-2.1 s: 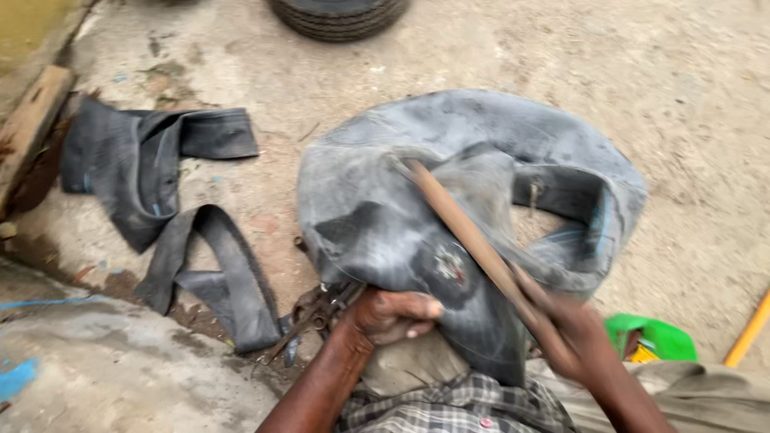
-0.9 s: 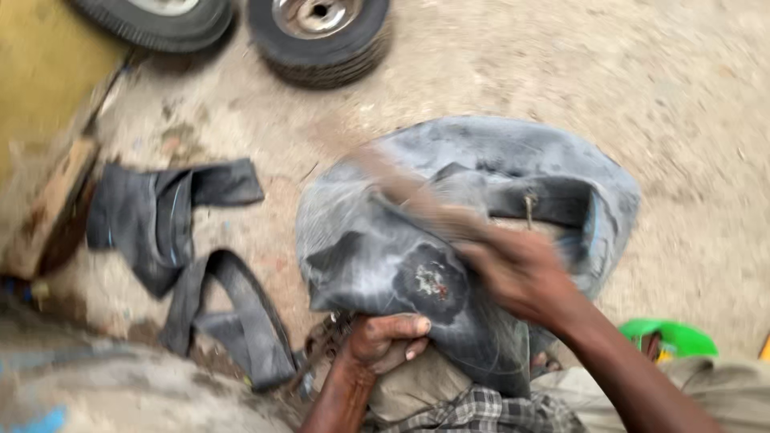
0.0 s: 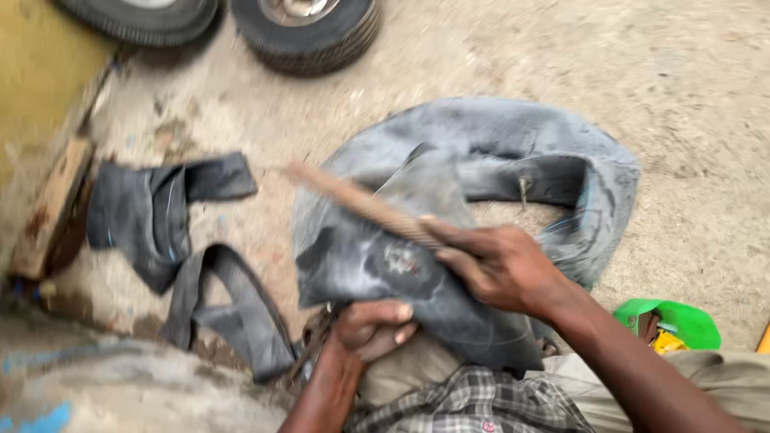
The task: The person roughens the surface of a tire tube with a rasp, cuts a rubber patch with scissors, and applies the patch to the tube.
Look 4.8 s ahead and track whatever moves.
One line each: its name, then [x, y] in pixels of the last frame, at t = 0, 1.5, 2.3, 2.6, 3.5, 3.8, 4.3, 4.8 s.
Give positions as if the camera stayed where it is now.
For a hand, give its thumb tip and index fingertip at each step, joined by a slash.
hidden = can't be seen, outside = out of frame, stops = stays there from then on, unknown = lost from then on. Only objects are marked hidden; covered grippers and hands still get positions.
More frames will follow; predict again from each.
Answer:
rusty metal rasp: [397, 221] [392, 210] [491, 288] [410, 201] [398, 219] [515, 277] [524, 252] [514, 234]
large gray tire inner tube: [451, 207] [450, 197] [452, 217] [448, 197] [450, 201] [442, 217] [451, 227] [451, 224]
left hand: [397, 311]/[418, 299] [409, 306]/[425, 304] [416, 315]/[429, 296] [410, 313]/[425, 289] [422, 306]/[433, 312] [418, 322]/[427, 309] [412, 322]/[425, 323] [426, 316]/[435, 310]
right hand: [459, 261]/[446, 226] [470, 252]/[454, 218] [522, 320]/[510, 280] [477, 252]/[468, 216] [457, 259]/[441, 223] [538, 321]/[531, 285] [547, 296]/[547, 257] [534, 279]/[531, 243]

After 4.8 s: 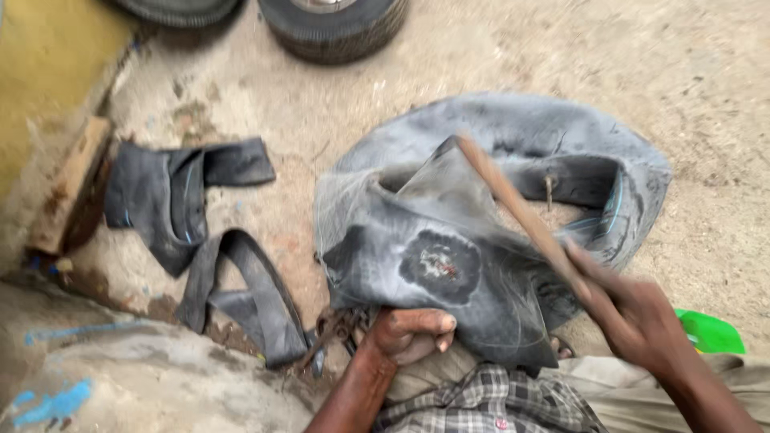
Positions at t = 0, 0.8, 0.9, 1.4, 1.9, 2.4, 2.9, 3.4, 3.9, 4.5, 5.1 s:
rusty metal rasp: [540, 236] [426, 216] [421, 195] [419, 190] [422, 177] [421, 175] [409, 204] [413, 209] [409, 199] [472, 180] [512, 216]
large gray tire inner tube: [475, 223] [476, 201] [476, 182] [479, 174] [473, 221] [469, 221] [476, 189] [476, 193] [478, 185] [478, 216] [481, 215]
left hand: [445, 313]/[454, 308] [459, 313]/[473, 301] [457, 311]/[470, 291] [458, 317]/[469, 293] [461, 313]/[470, 280] [458, 309]/[465, 284] [459, 313]/[468, 280] [458, 311]/[464, 283] [462, 312]/[472, 284] stops
right hand: [559, 283]/[558, 246] [493, 258]/[473, 221] [491, 241]/[476, 204] [499, 227]/[483, 195] [495, 219]/[482, 193] [502, 216]/[489, 183] [488, 246]/[473, 207] [490, 245]/[473, 213] [491, 238]/[476, 204] [527, 229]/[519, 194] [560, 258]/[544, 221]

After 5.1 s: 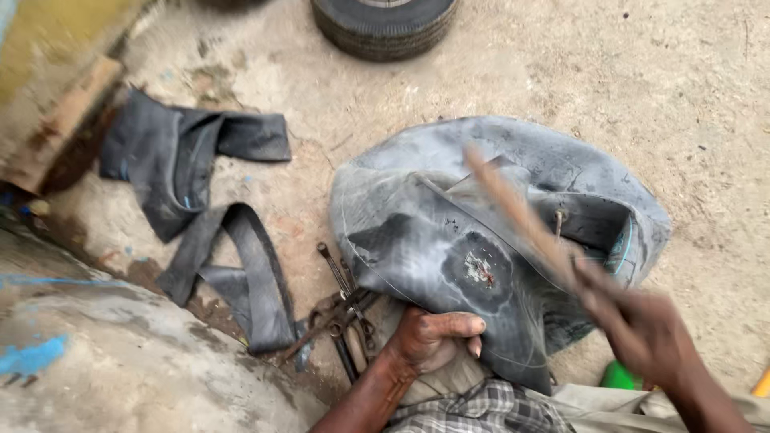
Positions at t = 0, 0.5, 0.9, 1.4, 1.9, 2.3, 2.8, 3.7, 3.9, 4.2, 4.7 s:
rusty metal rasp: [541, 241] [539, 227] [496, 184] [518, 156] [525, 156] [531, 146] [610, 295] outside outside stops
large gray tire inner tube: [493, 235] [494, 230] [497, 229] [499, 228] [497, 232] [495, 238] [472, 242] [492, 214] stops
left hand: [473, 324]/[478, 302] [477, 321]/[481, 300] [478, 320]/[482, 305] [473, 321]/[479, 308] [474, 325]/[484, 303] [457, 320]/[471, 300] [365, 266]/[376, 260] [533, 130]/[522, 128] [551, 137]/[536, 132] [535, 149]/[520, 142] [502, 212]/[488, 199]
right hand: [579, 289]/[569, 251] [566, 263]/[555, 227] [533, 237]/[521, 201] [538, 229]/[529, 197] [538, 221]/[532, 188] [567, 216]/[566, 178] unknown

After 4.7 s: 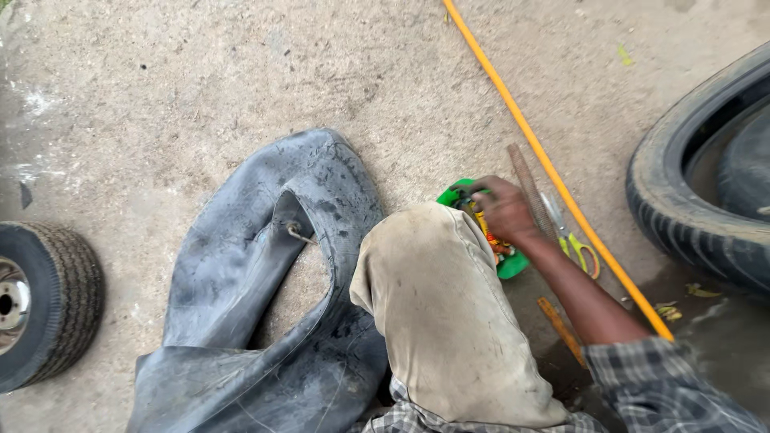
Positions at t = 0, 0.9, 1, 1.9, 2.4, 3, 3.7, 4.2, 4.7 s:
large gray tire inner tube: [247, 301] [247, 301] [247, 301] [247, 301] [274, 314] [278, 308] [267, 301] stops
small curled black rubber strip: [467, 196] [301, 337] [306, 349] [243, 402] [230, 425] [247, 427] [237, 428] stops
left hand: [233, 322]/[230, 314] [270, 371]/[272, 344] [272, 381]/[280, 353] outside outside outside/[214, 432] [202, 432]/[198, 428] outside/[206, 429] outside
right hand: [470, 186]/[462, 178] [333, 322]/[322, 314] [323, 336]/[319, 337] [247, 402]/[247, 392] [242, 422]/[243, 413] [267, 419]/[255, 409] [249, 424]/[243, 414] [249, 424]/[246, 415] [251, 425]/[238, 418]

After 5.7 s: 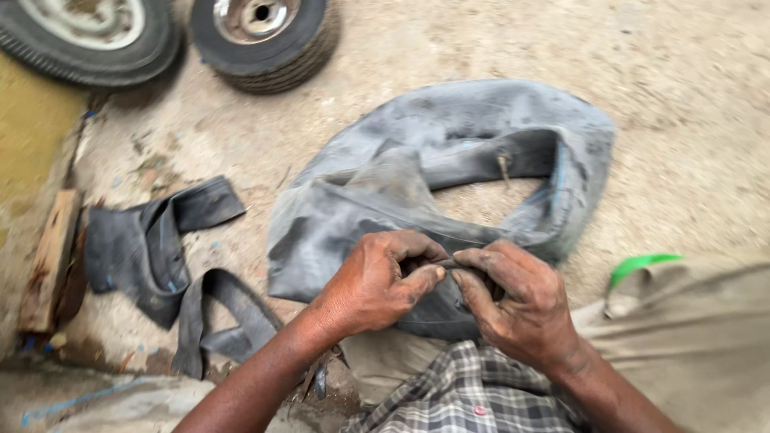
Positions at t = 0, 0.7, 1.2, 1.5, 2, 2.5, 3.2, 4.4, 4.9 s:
small curled black rubber strip: [450, 263] [540, 244] [584, 283] [561, 304] [637, 292] [585, 231] [591, 294] [570, 301] [568, 307]
scissors with yellow-green handles: hidden outside [688, 391] [688, 395] [749, 383] [653, 380] [595, 340] [570, 338] [563, 333]
left hand: [439, 273]/[439, 262] [516, 240]/[523, 234] [560, 279]/[560, 267] [536, 298]/[534, 290] [586, 308]/[596, 298] [536, 273]/[561, 232] [547, 317]/[584, 279] [537, 324]/[568, 291] [537, 328]/[565, 296]
right hand: [457, 277]/[458, 257] outside [688, 406]/[701, 402] [716, 387]/[700, 401] [769, 372]/[745, 358] [671, 411]/[642, 354] [668, 414]/[622, 342] [592, 415]/[561, 348] [599, 405]/[571, 359]

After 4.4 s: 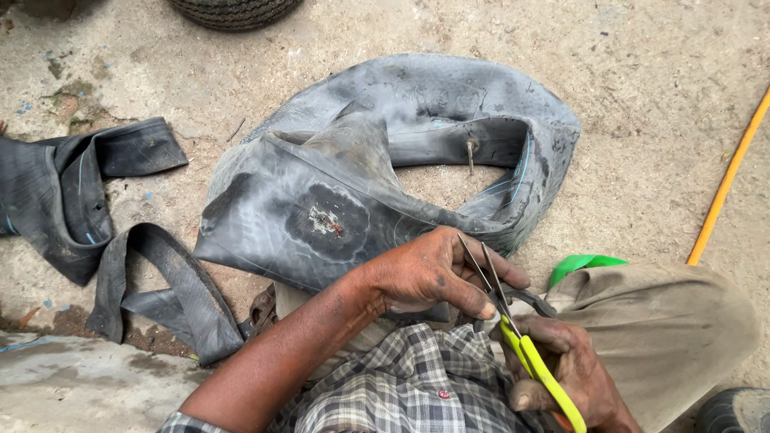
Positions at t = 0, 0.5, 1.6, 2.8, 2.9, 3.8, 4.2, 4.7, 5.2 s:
small curled black rubber strip: [520, 295] [517, 300] [501, 280] [481, 261] [480, 239] [501, 251] [517, 271] stops
scissors with yellow-green handles: [511, 327] [506, 322] [560, 249] [568, 276] [551, 319] [523, 309] [519, 299] [518, 298] [515, 304]
left hand: [486, 315]/[519, 284] [485, 318]/[516, 288] [459, 308]/[489, 274] [461, 272]/[463, 249] [457, 254]/[457, 234] [474, 256]/[469, 235] [488, 276]/[487, 257] [491, 277]/[492, 255] [487, 276]/[501, 260]
right hand: [521, 402]/[502, 336] [530, 394]/[510, 348] [522, 289]/[526, 259] [524, 325]/[541, 283] [531, 368]/[543, 316] [519, 377]/[521, 313] [529, 370]/[515, 315] [523, 370]/[516, 320] [499, 364]/[508, 324]

